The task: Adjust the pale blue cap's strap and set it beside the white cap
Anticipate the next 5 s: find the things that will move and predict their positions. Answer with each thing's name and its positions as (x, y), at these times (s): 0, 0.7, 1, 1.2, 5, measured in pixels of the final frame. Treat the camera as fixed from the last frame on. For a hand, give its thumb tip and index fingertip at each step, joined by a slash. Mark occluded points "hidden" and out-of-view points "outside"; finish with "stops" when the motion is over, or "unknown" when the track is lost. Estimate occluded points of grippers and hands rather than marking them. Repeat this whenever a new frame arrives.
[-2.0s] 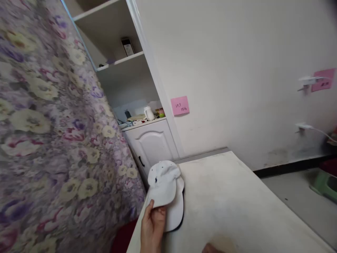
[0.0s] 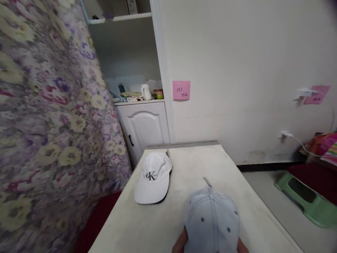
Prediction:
pale blue baseball cap: hidden (204, 225) (200, 217) (198, 208) outside

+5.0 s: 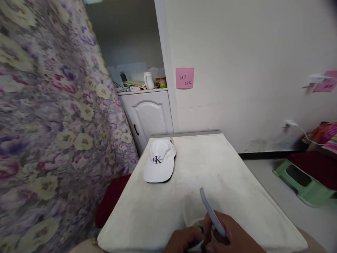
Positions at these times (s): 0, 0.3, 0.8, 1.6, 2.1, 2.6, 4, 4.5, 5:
pale blue baseball cap: (200, 223) (199, 224) (208, 230) (193, 224) (193, 225) stops
right hand: outside/(208, 239) (206, 231)/(207, 232) (214, 202)/(213, 217) (195, 236)/(199, 250) (195, 239)/(197, 251) (196, 237)/(203, 249) (194, 236)/(204, 247) (198, 239)/(205, 247) (200, 241)/(208, 247)

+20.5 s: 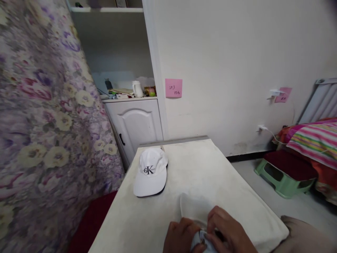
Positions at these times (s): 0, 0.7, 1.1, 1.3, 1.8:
left hand: (206, 247)/(201, 232) (208, 239)/(205, 228) (211, 241)/(206, 232) (209, 239)/(205, 231) (209, 238)/(205, 229)

